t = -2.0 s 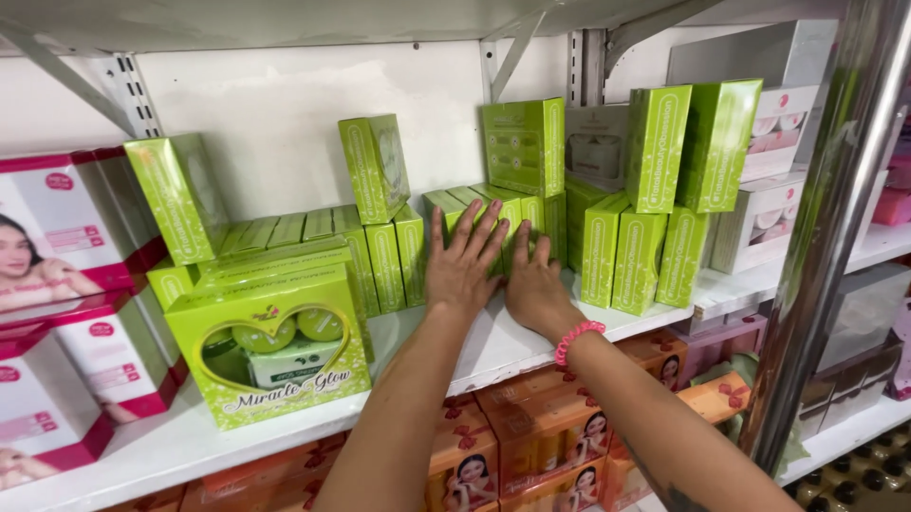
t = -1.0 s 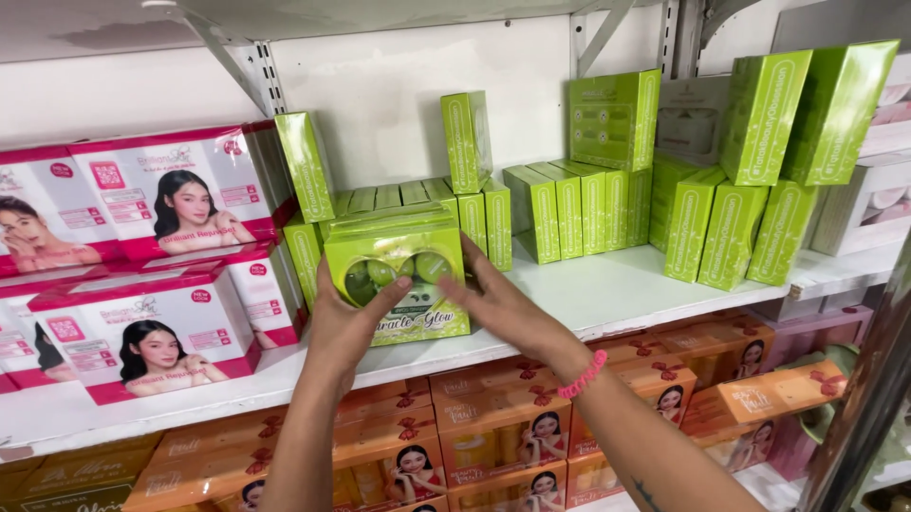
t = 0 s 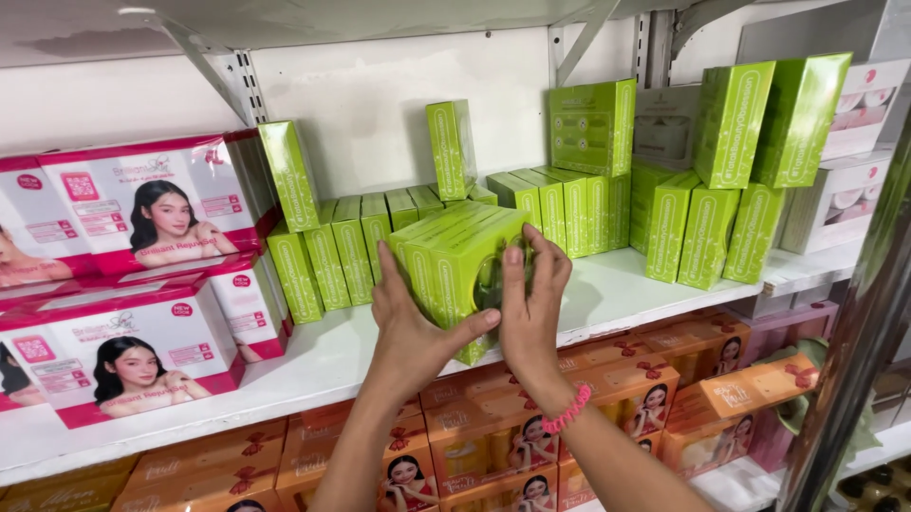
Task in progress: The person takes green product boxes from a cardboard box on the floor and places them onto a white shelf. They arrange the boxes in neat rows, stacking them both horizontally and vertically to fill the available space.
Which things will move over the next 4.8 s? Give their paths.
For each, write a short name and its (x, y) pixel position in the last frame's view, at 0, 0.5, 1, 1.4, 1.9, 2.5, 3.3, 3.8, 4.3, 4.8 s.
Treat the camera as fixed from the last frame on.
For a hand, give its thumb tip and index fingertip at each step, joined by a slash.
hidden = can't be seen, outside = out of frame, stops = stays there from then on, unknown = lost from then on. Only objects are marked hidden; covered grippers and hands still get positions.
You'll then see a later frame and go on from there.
green Miracle Glow box: (484, 280) (422, 287) (378, 284) (386, 283) (383, 283) (401, 273) (401, 273) (401, 273) (395, 270) (460, 279)
green Miracle Glow box: (455, 277) (385, 289) (339, 287) (347, 287) (343, 285) (358, 282) (358, 282) (358, 282) (356, 270) (414, 278)
green Miracle Glow box: (424, 270) (342, 293) (296, 289) (303, 290) (304, 285) (310, 300) (310, 300) (310, 300) (316, 273) (377, 274)
green Miracle Glow box: (730, 125) (730, 125) (730, 125) (730, 125) (730, 125) (730, 125) (769, 95) (564, 191) (477, 264) (573, 252)
green Miracle Glow box: (801, 121) (801, 121) (801, 121) (801, 121) (801, 121) (801, 121) (837, 84) (622, 185) (518, 250) (620, 241)
left hand: (492, 316)/(375, 248) (428, 326)/(301, 271) (350, 305)/(286, 263) (341, 296)/(258, 256) (353, 301)/(263, 266) (614, 241)/(569, 182) (704, 220)/(677, 151) (406, 248)/(376, 218) (424, 293)/(301, 255) (476, 313)/(365, 260)
right hand: (514, 253)/(527, 230) (423, 298)/(425, 308) (367, 301)/(403, 247) (367, 309)/(411, 229) (364, 312)/(395, 221) (683, 167)/(761, 95) (751, 137)/(865, 34) (552, 242)/(652, 161) (473, 304)/(534, 233) (572, 283)/(648, 212)

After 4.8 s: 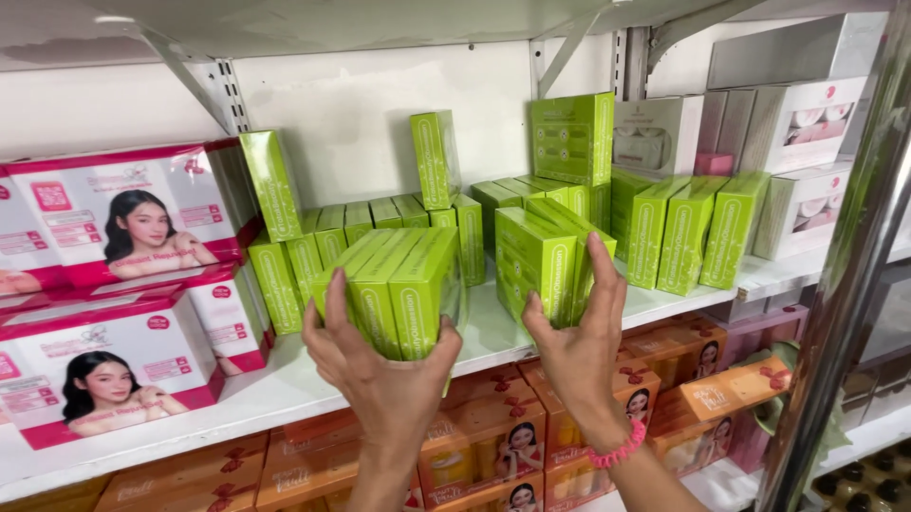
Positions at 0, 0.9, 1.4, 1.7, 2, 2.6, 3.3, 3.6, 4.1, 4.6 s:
green Miracle Glow box: (427, 296) (403, 298) (364, 287) (377, 209) (384, 148) (386, 175) stops
green Miracle Glow box: (382, 296) (362, 296) (319, 289) (328, 212) (346, 153) (357, 180) stops
green Miracle Glow box: (346, 292) (323, 292) (272, 282) (279, 208) (307, 150) (324, 184) stops
green Miracle Glow box: (434, 159) (434, 159) (434, 159) (434, 159) (434, 159) (434, 159) (446, 152) (502, 155) (534, 231) (490, 245)
green Miracle Glow box: (535, 270) (471, 280) (668, 145) (687, 118) (642, 130) (642, 135) (627, 150) stops
green Miracle Glow box: (576, 260) (511, 272) (734, 141) (746, 108) (684, 120) (685, 125) (667, 147) stops
left hand: (443, 329)/(332, 279) (425, 333)/(301, 280) (390, 328)/(252, 287) (397, 240)/(276, 206) (401, 179)/(300, 128) (428, 173)/(343, 128) (462, 215)/(435, 152) (473, 237)/(460, 175) (466, 237)/(469, 213) (474, 247)/(456, 210)
right hand: (534, 300)/(601, 234) (468, 318)/(522, 244) (669, 167)/(780, 88) (685, 130)/(770, 43) (641, 138)/(710, 53) (621, 158)/(703, 68) (440, 150)/(475, 97) (518, 144)/(547, 100) (567, 214)/(586, 161) (495, 281)/(513, 204)

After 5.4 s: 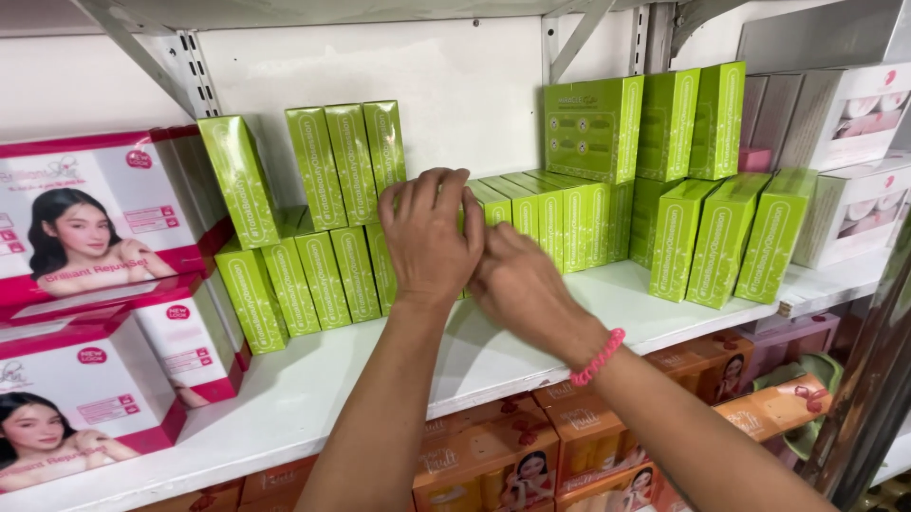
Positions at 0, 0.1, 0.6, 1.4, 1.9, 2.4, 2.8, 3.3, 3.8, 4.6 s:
green Miracle Glow box: (491, 228) (463, 229) (442, 244) stops
left hand: (468, 199)/(460, 177) (449, 201)/(443, 186) (289, 314)/(263, 279) (315, 341)/(291, 280) (307, 343)/(302, 291) (340, 333)/(338, 278) (461, 263)/(448, 234) (451, 315)/(450, 264) (495, 314)/(503, 258) (513, 320)/(509, 275)
right hand: (476, 273)/(480, 261) (435, 316)/(450, 314) (317, 334)/(292, 316) (333, 344)/(315, 306) (377, 332)/(365, 280) (396, 320)/(399, 270) (436, 321)/(462, 241) (487, 300)/(504, 228) (507, 310)/(506, 241) (546, 292)/(565, 230)

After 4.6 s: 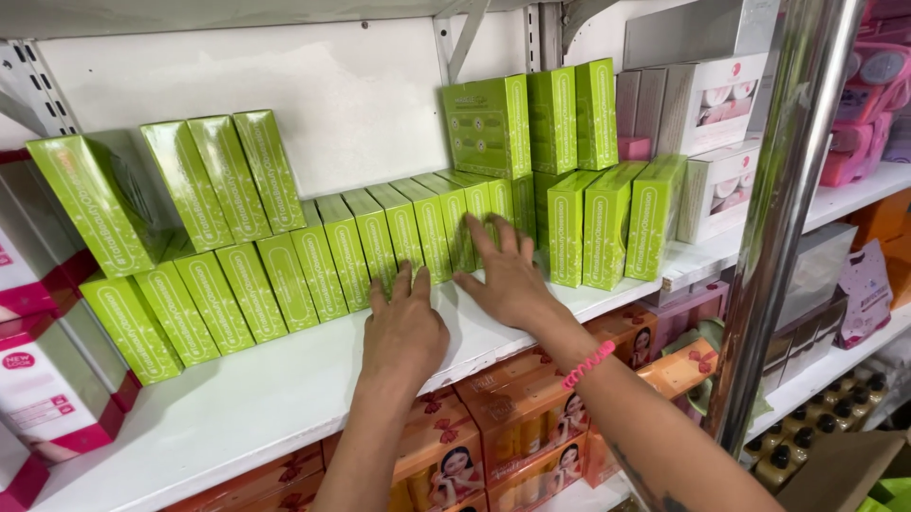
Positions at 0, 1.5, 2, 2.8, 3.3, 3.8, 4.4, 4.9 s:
green Miracle Glow box: (269, 172) (269, 172) (269, 172) (269, 172) (269, 172) (269, 172) (269, 172) (234, 141)
green Miracle Glow box: (229, 179) (229, 179) (229, 179) (229, 179) (229, 179) (229, 179) (229, 179) (196, 159)
green Miracle Glow box: (185, 186) (185, 186) (185, 186) (185, 186) (185, 186) (185, 186) (185, 186) (162, 168)
green Miracle Glow box: (97, 203) (97, 203) (97, 203) (97, 203) (97, 203) (97, 203) (77, 190) (46, 180)
green Miracle Glow box: (552, 121) (552, 121) (551, 120) (544, 60) (433, 160) (378, 314) (368, 335) (368, 335)
green Miracle Glow box: (596, 115) (596, 115) (592, 105) (623, 60) (510, 138) (414, 286) stops
left hand: (424, 313)/(419, 269) (507, 252)/(516, 190) (475, 228)/(472, 165) (311, 215)/(248, 161) (278, 231)/(231, 196) (273, 273)/(257, 268) (136, 217)/(6, 162) (101, 210)/outside
right hand: (456, 283)/(472, 220) (611, 201)/(604, 180) (536, 125)/(592, 37) (567, 102)/(603, 25) (463, 222)/(502, 164) (376, 354)/(321, 329) (250, 333)/(231, 233) (135, 185)/(193, 52)

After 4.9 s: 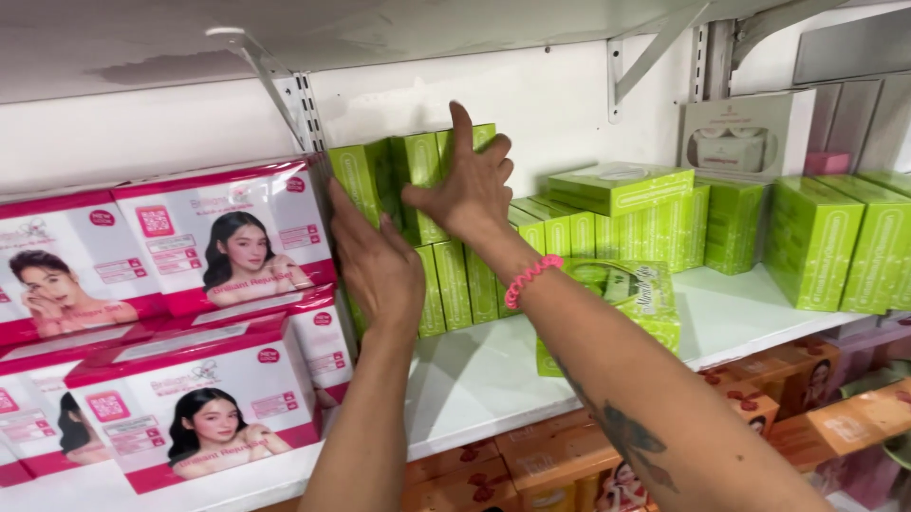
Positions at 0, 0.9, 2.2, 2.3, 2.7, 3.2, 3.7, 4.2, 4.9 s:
green Miracle Glow box: (477, 164) (596, 150) (611, 144) stops
green Miracle Glow box: (451, 178) (569, 157) (576, 149) (576, 149) (576, 149) (576, 149) (566, 156) (531, 168) (437, 175)
green Miracle Glow box: (417, 185) (534, 163) (446, 167) (418, 169) (404, 177) (393, 183) (396, 181) (403, 183) (403, 183)
green Miracle Glow box: (364, 192) (397, 180) (362, 178) hidden hidden hidden hidden hidden hidden
left hand: (385, 217)/(328, 180) (370, 209)/(348, 193) (438, 167)/(378, 122) (399, 171)/(345, 129) (374, 190)/(336, 141) (371, 206)/(333, 170) (376, 207)/(334, 172) (573, 210)/(481, 128) (401, 180)/(355, 141)
right hand: (404, 198)/(466, 90) (556, 168)/(568, 101) (443, 128)/(443, 102) (463, 132)/(475, 85) (438, 207)/(447, 166) (435, 206)/(444, 162) (560, 146)/(583, 101) (491, 142)/(504, 114) (466, 209)/(479, 136)

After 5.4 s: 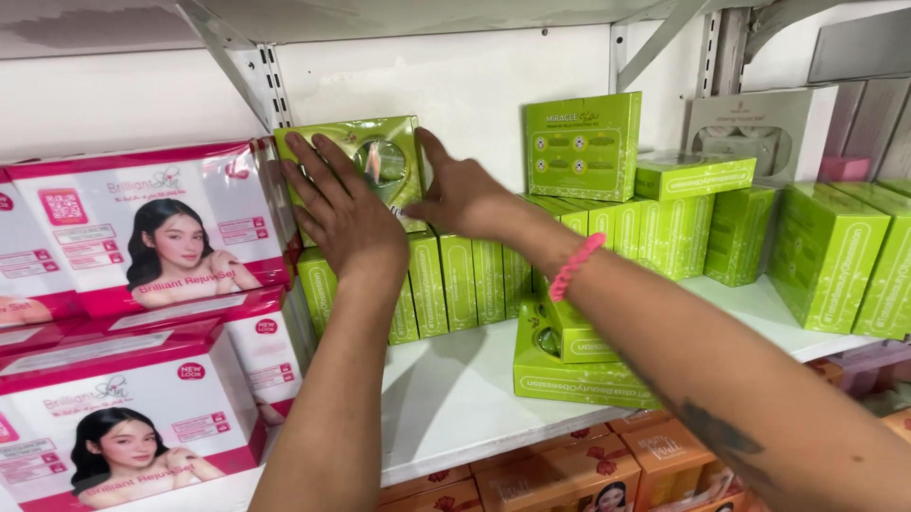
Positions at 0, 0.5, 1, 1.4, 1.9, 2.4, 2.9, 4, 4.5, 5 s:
green Miracle Glow box: (581, 146) (581, 149) (499, 167) (439, 148) (375, 183) (354, 186) (355, 188) (346, 199) stops
green Miracle Glow box: (601, 320) (601, 320) (601, 320) (601, 320) (601, 320) (601, 320) (601, 320) (625, 320) (592, 254) (595, 225)
left hand: (374, 209)/(312, 141) (450, 225)/(407, 169) (476, 187)/(433, 146) (396, 151)/(363, 127) (388, 215)/(355, 88) (415, 258)/(365, 117) (421, 263)/(367, 114) (530, 329)/(576, 265) (520, 306)/(528, 275) (497, 200)/(506, 169)
right hand: (414, 214)/(434, 123) (608, 150)/(631, 88) (475, 154)/(496, 105) (469, 149)/(517, 62) (399, 195)/(413, 142) (423, 91)/(414, 145) (420, 82)/(386, 119) (696, 327)/(639, 256) (642, 254)/(620, 218) (624, 273)/(624, 227)

